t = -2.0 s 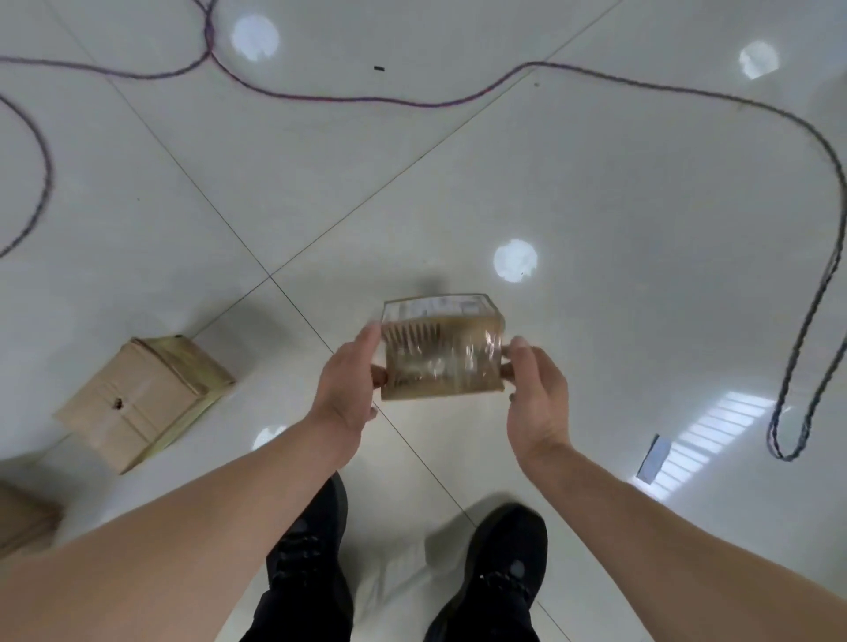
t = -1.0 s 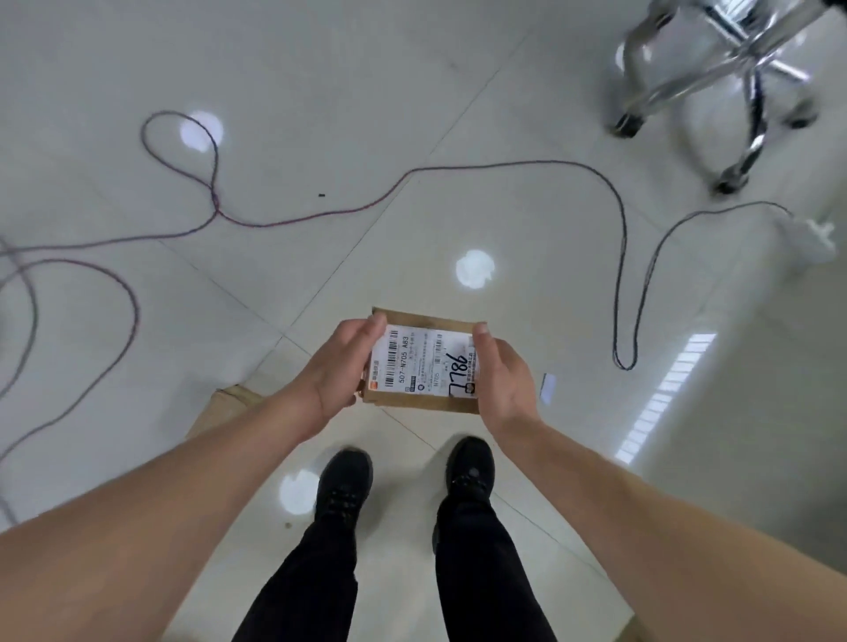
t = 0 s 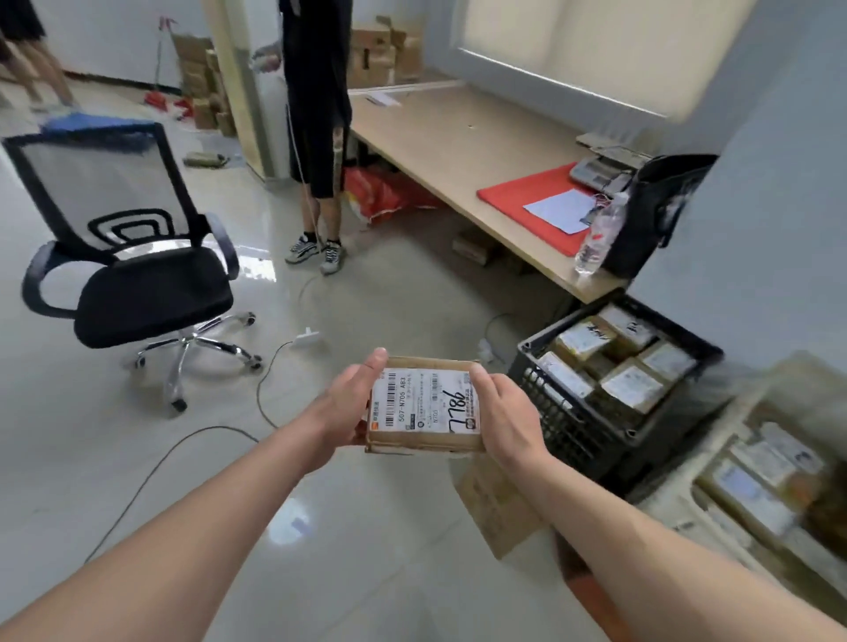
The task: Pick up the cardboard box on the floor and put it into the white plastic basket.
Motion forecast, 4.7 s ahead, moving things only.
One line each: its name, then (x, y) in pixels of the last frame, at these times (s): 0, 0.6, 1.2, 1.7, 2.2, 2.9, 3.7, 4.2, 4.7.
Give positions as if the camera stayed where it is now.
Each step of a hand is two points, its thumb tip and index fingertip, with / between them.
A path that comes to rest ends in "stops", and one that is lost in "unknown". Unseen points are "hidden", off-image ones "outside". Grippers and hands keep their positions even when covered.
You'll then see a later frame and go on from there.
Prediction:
small cardboard box with label marked 7786: (425, 404) (734, 422) outside outside outside outside outside outside outside
left hand: (381, 352)/(409, 391) (731, 351)/(727, 390) outside outside outside outside outside outside outside
right hand: (477, 362)/(467, 385) (828, 403)/(790, 429) outside outside outside outside outside outside outside

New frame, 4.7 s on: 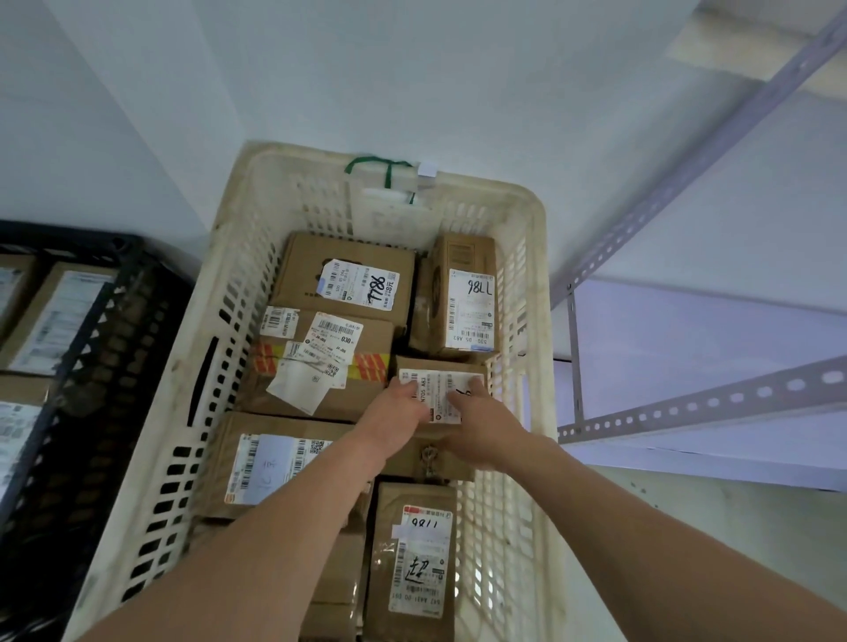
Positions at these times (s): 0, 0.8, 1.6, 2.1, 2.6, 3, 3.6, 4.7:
small cardboard box with label marked 7786: (439, 397) (426, 415) (426, 415) hidden hidden hidden hidden hidden
left hand: (424, 415)/(428, 401) (233, 423)/(225, 345) unknown
right hand: (441, 435)/(447, 402) (288, 370)/(316, 334) unknown

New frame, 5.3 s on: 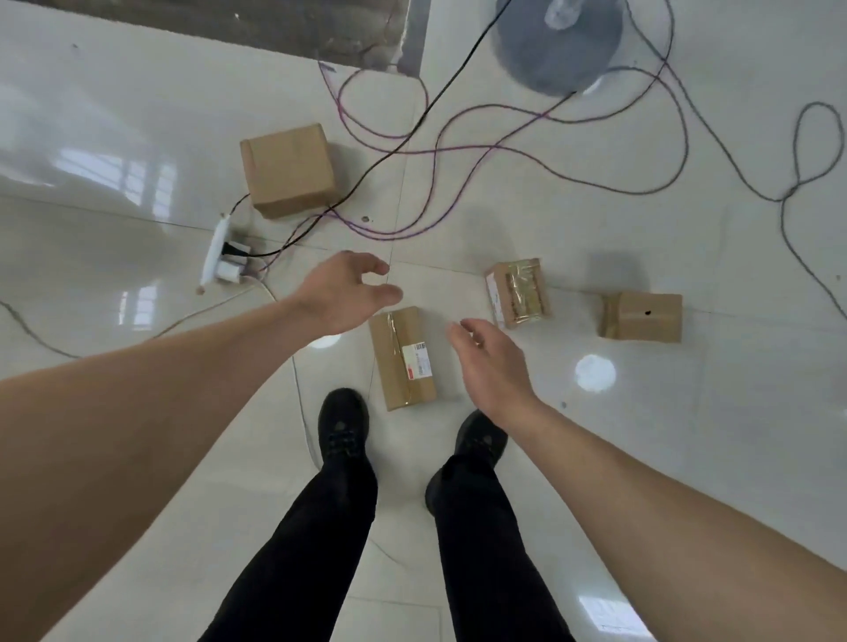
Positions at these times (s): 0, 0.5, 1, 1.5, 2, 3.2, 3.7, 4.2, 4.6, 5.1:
long cardboard box with white label: (404, 357) (402, 358) (417, 344) (483, 288) outside hidden hidden hidden hidden hidden
left hand: (398, 289)/(388, 267) (405, 336)/(403, 317) (379, 303)/(365, 311) (423, 223)/(403, 227) unknown
right hand: (449, 319)/(456, 321) (426, 375)/(437, 387) (460, 336)/(466, 349) (609, 283)/(583, 298) unknown

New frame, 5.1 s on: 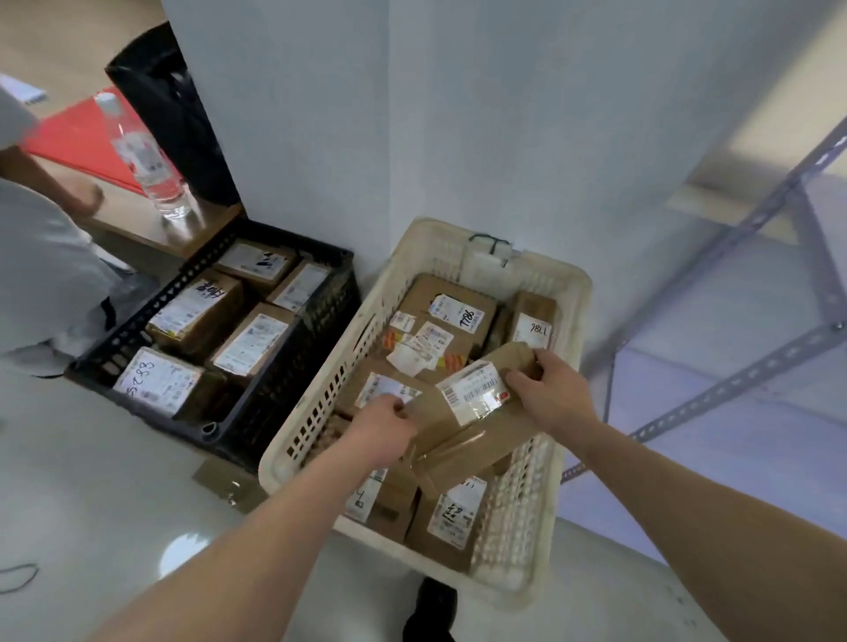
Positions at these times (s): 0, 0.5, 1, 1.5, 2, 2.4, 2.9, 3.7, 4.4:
long cardboard box with white label: (472, 417) (477, 455) (464, 475) (456, 478) (456, 465) (450, 460) (450, 460) (450, 460) hidden
left hand: (408, 424)/(408, 412) (431, 490)/(436, 498) (421, 516)/(429, 523) (426, 502)/(433, 506) (437, 460)/(437, 473) (446, 350)/(443, 350) (438, 262)/(428, 246) (130, 294)/(116, 283) unknown
right hand: (508, 370)/(519, 365) (487, 415)/(493, 393) (468, 439)/(474, 410) (470, 454)/(462, 431) (464, 424)/(468, 408) (476, 314)/(471, 326) (471, 234)/(483, 235) (143, 256)/(167, 235) unknown

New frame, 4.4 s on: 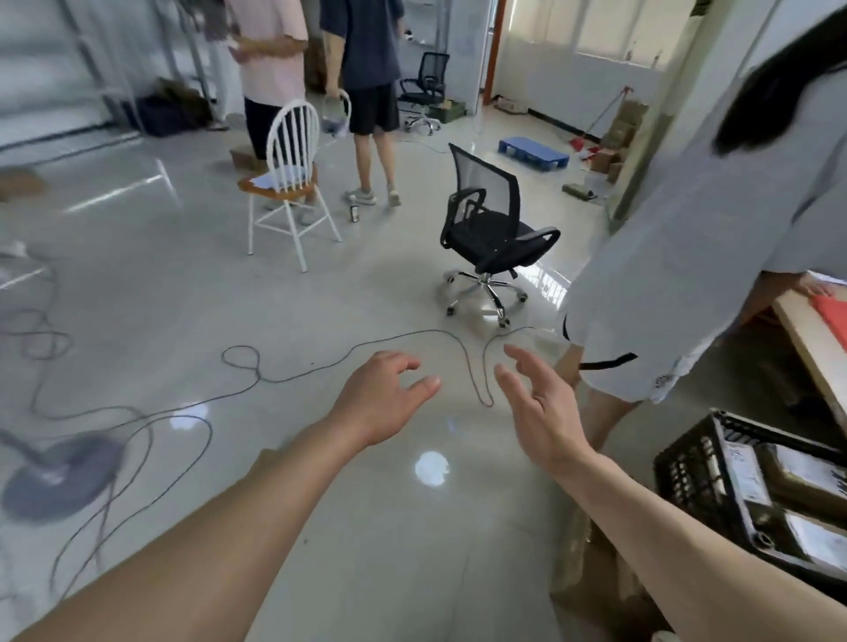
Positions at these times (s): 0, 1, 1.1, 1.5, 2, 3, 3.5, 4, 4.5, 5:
small cardboard box with yellowish tape: hidden (189, 556) (189, 556) (189, 556) (189, 556) (195, 555) (204, 547) (197, 501) (235, 395) (371, 375)
left hand: (434, 378)/(417, 362) (24, 407)/(11, 414) (27, 403)/(11, 413) (48, 428)/(37, 442) (95, 488)/(91, 500) (174, 556)/(182, 559) (184, 554)/(194, 555) (171, 500)/(184, 506) (211, 375)/(222, 399) (349, 328)/(364, 363)
right hand: (499, 362)/(501, 343) (142, 337)/(154, 327) (145, 331)/(156, 323) (145, 361)/(159, 357) (152, 454)/(175, 453) (209, 547)/(209, 547) (220, 530)/(216, 545) (225, 482)/(220, 496) (276, 383)/(270, 401) (430, 381)/(411, 407)

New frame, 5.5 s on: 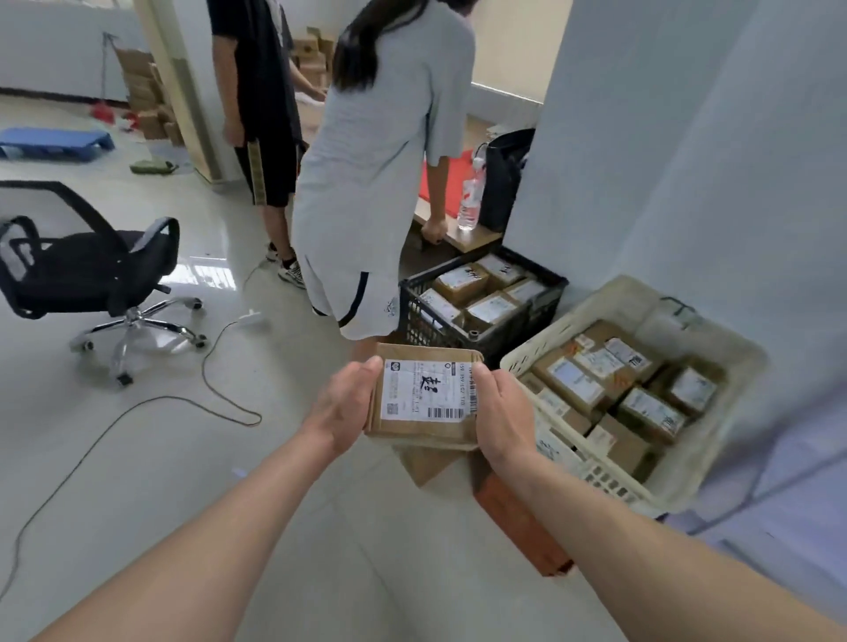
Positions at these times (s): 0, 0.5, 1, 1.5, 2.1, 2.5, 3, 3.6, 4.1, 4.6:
small cardboard box with yellowish tape: (425, 396) (558, 349) (620, 335) (656, 326) (654, 315) (638, 315) stops
left hand: (379, 349)/(396, 390) (545, 300)/(541, 330) (615, 289)/(613, 313) (650, 290)/(647, 317) (645, 299)/(648, 306) (626, 328)/(625, 316) (626, 315)/(631, 311) (657, 268)/(647, 266) (648, 236)/(626, 226) (557, 215)/(530, 203)
right hand: (479, 360)/(475, 395) (612, 332)/(594, 357) (668, 331)/(652, 347) (693, 327)/(680, 340) (666, 316)/(665, 324) (634, 329)/(648, 324) (631, 333)/(643, 319) (678, 268)/(691, 271) (688, 234)/(695, 228) (596, 201)/(592, 192)

